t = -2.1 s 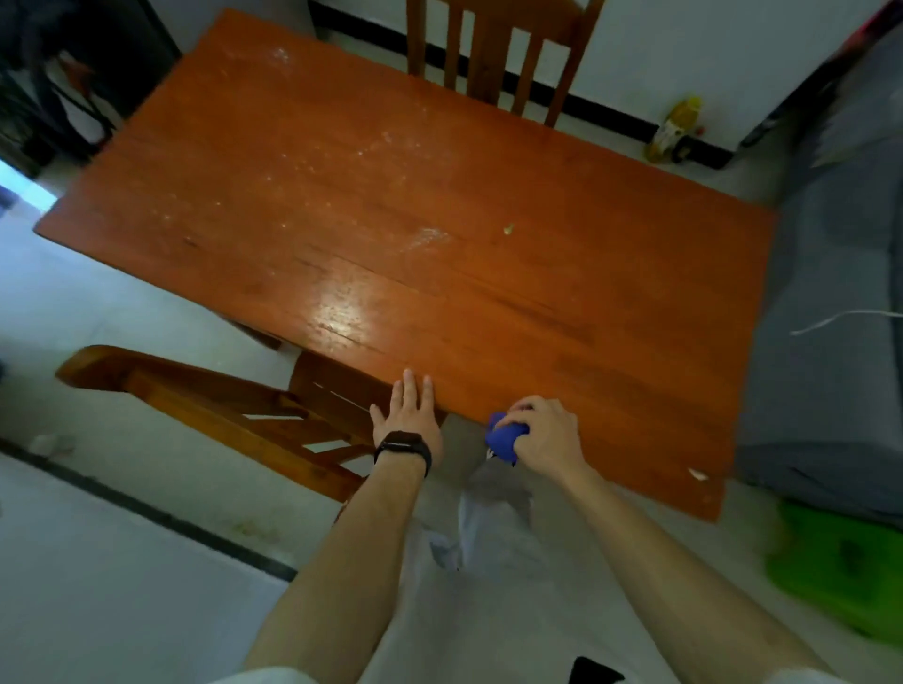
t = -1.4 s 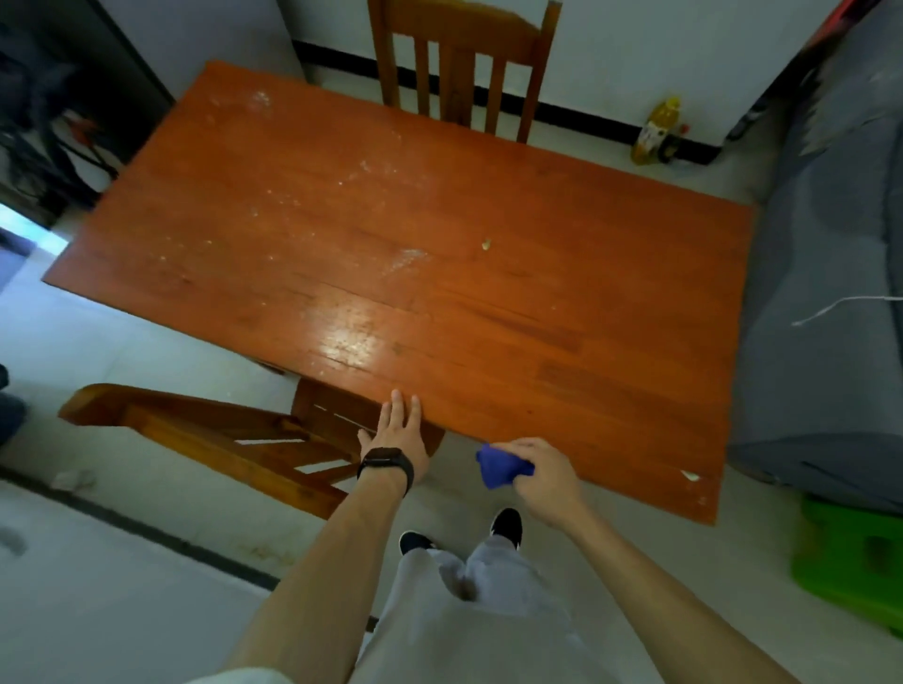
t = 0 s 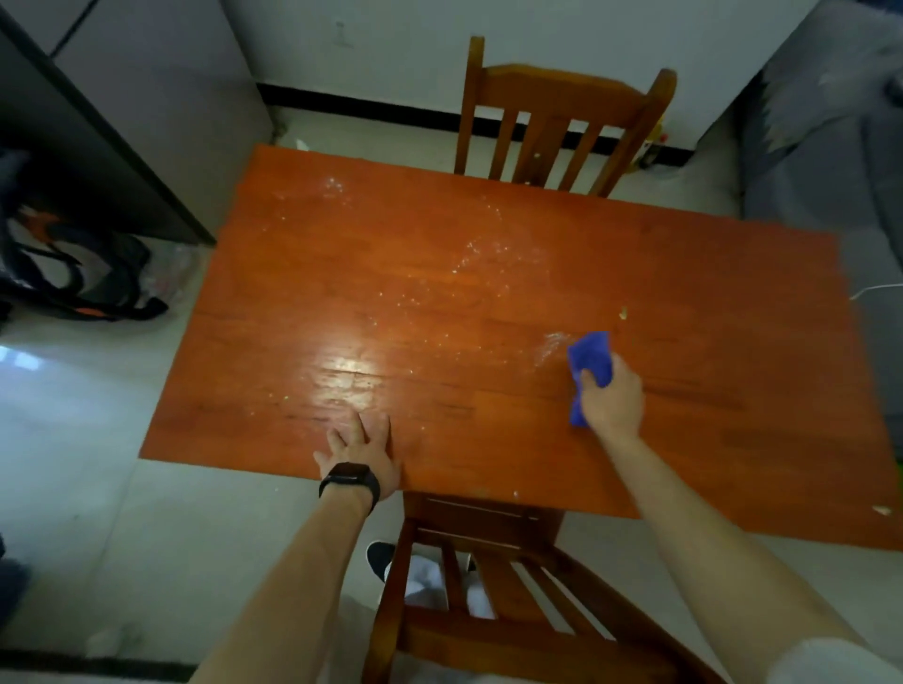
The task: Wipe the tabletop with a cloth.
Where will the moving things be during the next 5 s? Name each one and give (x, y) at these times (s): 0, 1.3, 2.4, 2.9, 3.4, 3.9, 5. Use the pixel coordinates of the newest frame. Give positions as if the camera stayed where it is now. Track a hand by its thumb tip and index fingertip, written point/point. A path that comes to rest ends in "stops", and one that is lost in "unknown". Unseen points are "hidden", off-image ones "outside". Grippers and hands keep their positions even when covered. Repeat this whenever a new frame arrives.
blue cloth: (590, 367) (562, 328) (485, 240) (453, 208) (435, 206) (545, 186) (402, 192)
left hand: (400, 455)/(385, 412) (392, 320)/(409, 279) (427, 224)/(428, 197) (422, 223)/(422, 199) (415, 222)/(413, 197) (419, 222)/(414, 196) (313, 233)/(303, 209)
right hand: (585, 372)/(599, 357) (553, 342)/(582, 332) (495, 241)/(503, 225) (462, 207)/(471, 189) (443, 208)/(448, 185) (539, 198)/(565, 184) (409, 193)/(415, 176)

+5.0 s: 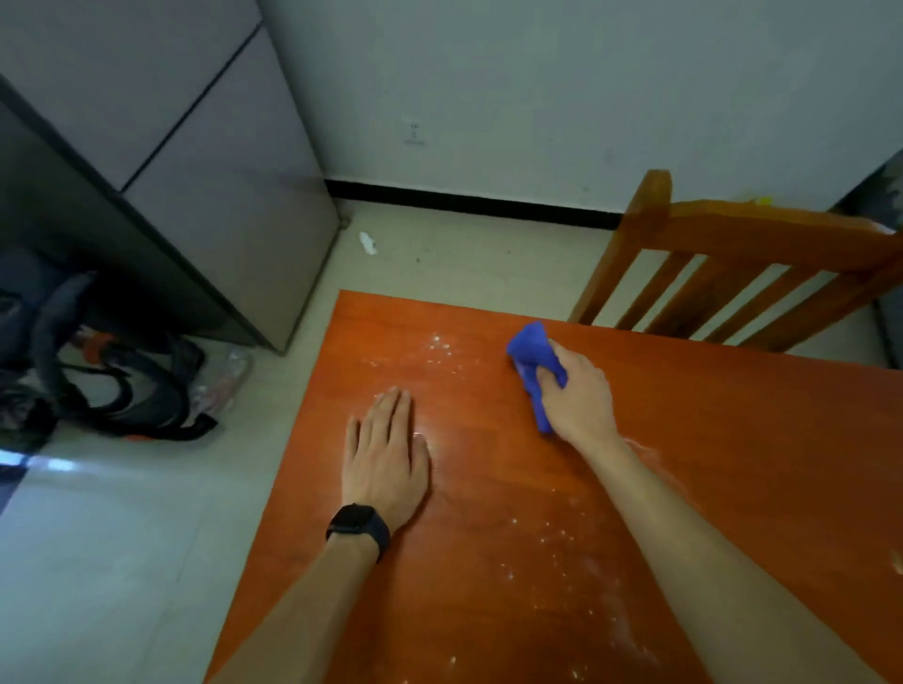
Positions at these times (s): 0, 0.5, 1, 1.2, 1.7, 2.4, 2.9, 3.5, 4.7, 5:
blue cloth: (535, 361) (502, 320) (417, 303) (361, 357) (338, 290) (340, 410) (323, 317) (392, 346) (490, 386) (519, 377)
left hand: (419, 433)/(403, 390) (328, 449)/(298, 413) (326, 445)/(294, 412) (328, 448)/(294, 413) (314, 441)/(276, 410) (311, 449)/(276, 420) (309, 447)/(268, 420) (329, 454)/(317, 411) (344, 454)/(319, 419) (342, 454)/(318, 418)
right hand: (546, 365)/(550, 339) (510, 328)/(523, 308) (433, 329)/(437, 289) (379, 368)/(357, 338) (351, 313)/(346, 276) (369, 410)/(325, 392) (351, 338)/(326, 308) (422, 373)/(394, 332) (521, 407)/(495, 370) (551, 397)/(521, 356)

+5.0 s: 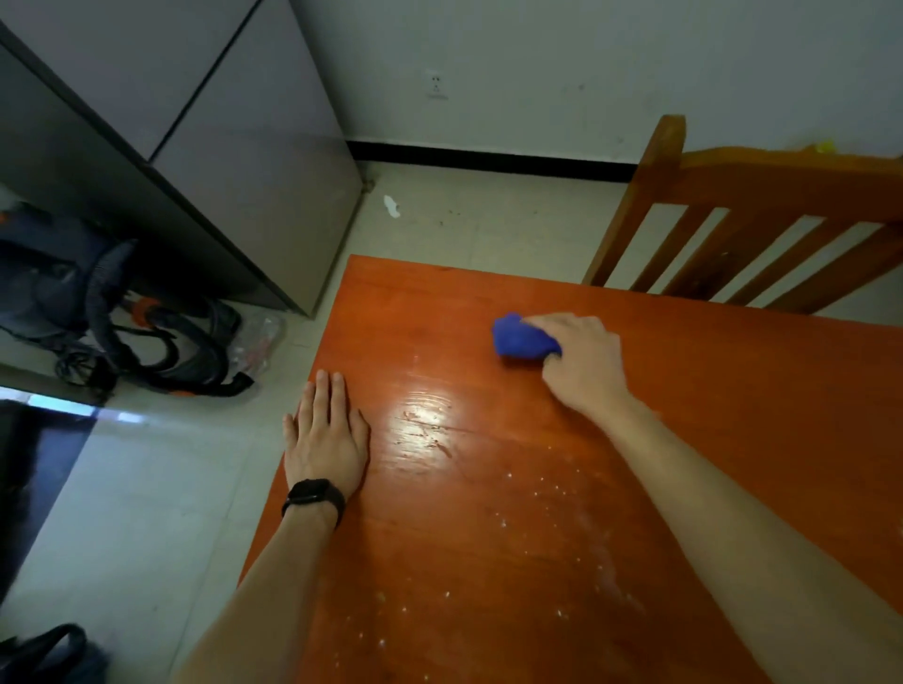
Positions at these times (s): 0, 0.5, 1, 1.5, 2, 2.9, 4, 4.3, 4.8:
blue cloth: (522, 338) (626, 357) (665, 400) (687, 432) (722, 510) outside (447, 468) (362, 526) (276, 555)
left hand: (353, 409)/(331, 375) (436, 470)/(410, 427) (448, 484)/(431, 439) (516, 528)/(493, 473) (532, 523)/(498, 479) (612, 532)/(591, 471) (261, 636)/(266, 573) (230, 622)/(261, 561) (225, 506)/(251, 449)
right hand: (553, 359)/(525, 318) (650, 396)/(642, 344) (694, 441)/(686, 386) (719, 474)/(704, 420) (734, 531)/(735, 491) outside (469, 515)/(462, 453) (395, 545)/(360, 502) (315, 556)/(281, 526)

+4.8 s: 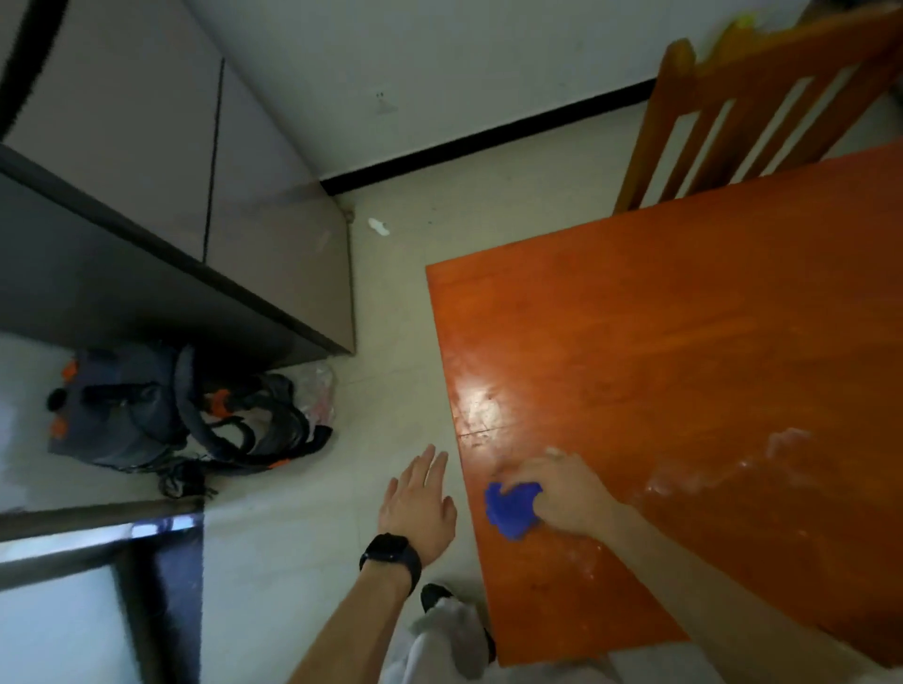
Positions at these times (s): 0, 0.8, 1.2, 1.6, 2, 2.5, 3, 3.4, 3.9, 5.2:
blue cloth: (512, 508) (555, 358) (486, 397) (508, 371) (672, 382) (713, 408) (855, 459) (691, 501) outside (762, 613)
left hand: (448, 492)/(440, 443) (421, 349)/(463, 328) (427, 345)/(458, 332) (461, 321)/(477, 321) (580, 303)/(613, 297) (789, 355)/(839, 358) (861, 435)/outside (863, 440)/outside outside (761, 539)/(815, 581)
right hand: (544, 495)/(502, 487) (578, 376)/(570, 339) (494, 436)/(496, 396) (527, 394)/(527, 355) (689, 415)/(690, 372) (706, 436)/(725, 410) (855, 493)/(884, 464) (678, 528)/(705, 510) outside (724, 567)/(778, 637)

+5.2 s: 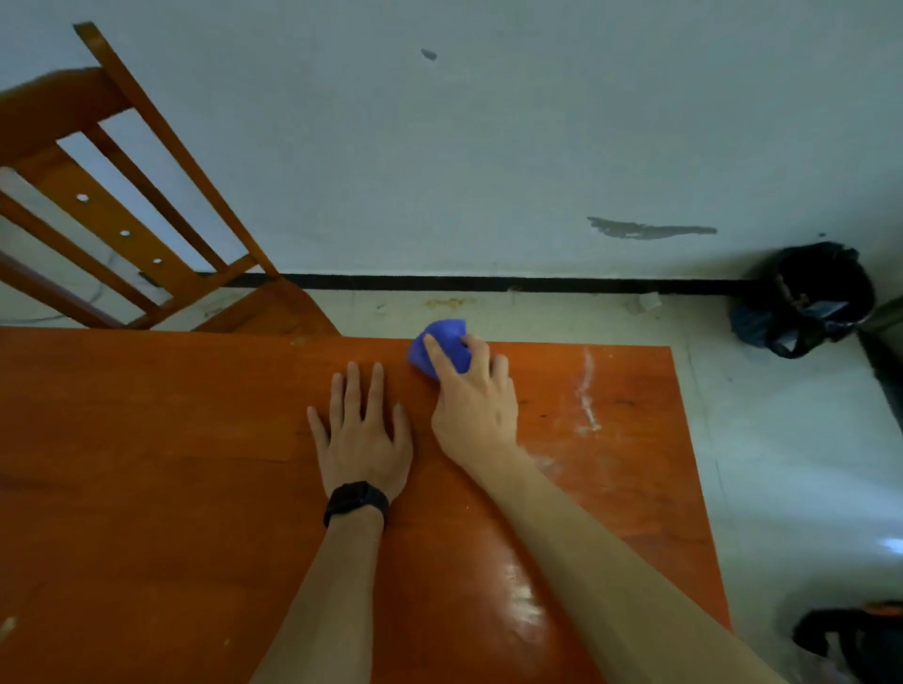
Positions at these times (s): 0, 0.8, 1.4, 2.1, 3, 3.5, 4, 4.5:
blue cloth: (440, 348) (632, 357) (580, 424) (744, 431) (696, 517) (267, 525) (205, 488) (405, 393)
left hand: (400, 403)/(375, 364) (416, 404)/(405, 364) (414, 403)/(402, 365) (417, 403)/(403, 364) (417, 485)/(406, 437) (206, 576)/(192, 526) (146, 588)/(137, 533) (175, 519)/(161, 473)
right hand: (450, 387)/(439, 330) (627, 396)/(641, 344) (579, 479)/(583, 415) (738, 467)/(758, 415) (669, 561)/(704, 502) (302, 580)/(262, 520) (229, 528)/(205, 476) (419, 429)/(413, 375)

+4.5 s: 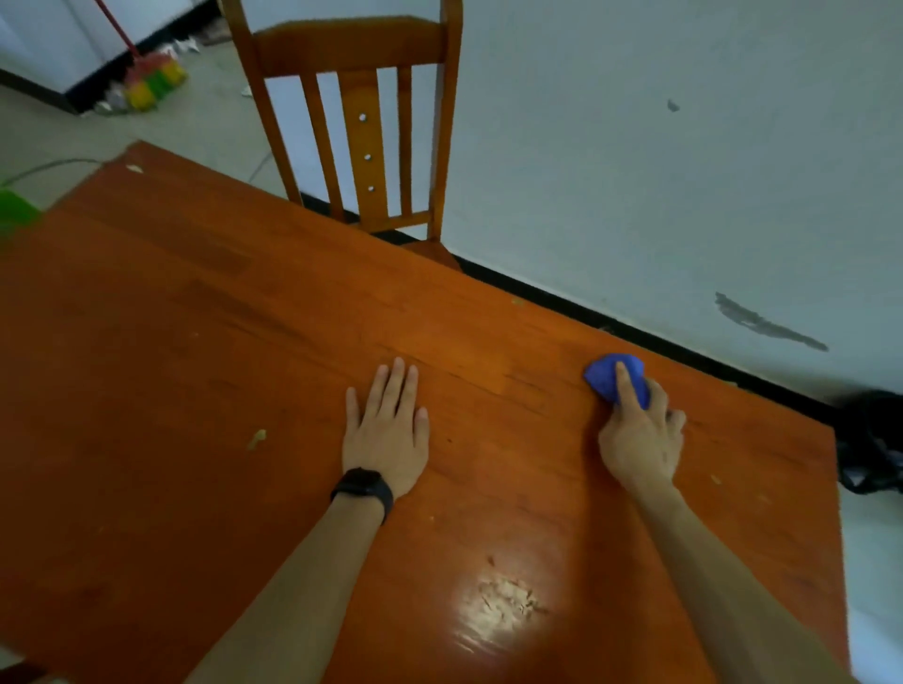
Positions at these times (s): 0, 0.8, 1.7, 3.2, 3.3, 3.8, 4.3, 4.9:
blue cloth: (617, 379) (560, 472) (522, 332) (709, 609) (746, 604) outside outside outside
left hand: (417, 405)/(405, 365) (257, 508)/(242, 453) (270, 367)/(253, 328) (662, 590)/(640, 532) (653, 635)/(628, 566) outside/(629, 679) outside outside
right hand: (621, 412)/(630, 367) (553, 515)/(560, 465) (512, 375)/(530, 322) (701, 683)/(712, 604) (751, 675)/(757, 600) outside outside outside

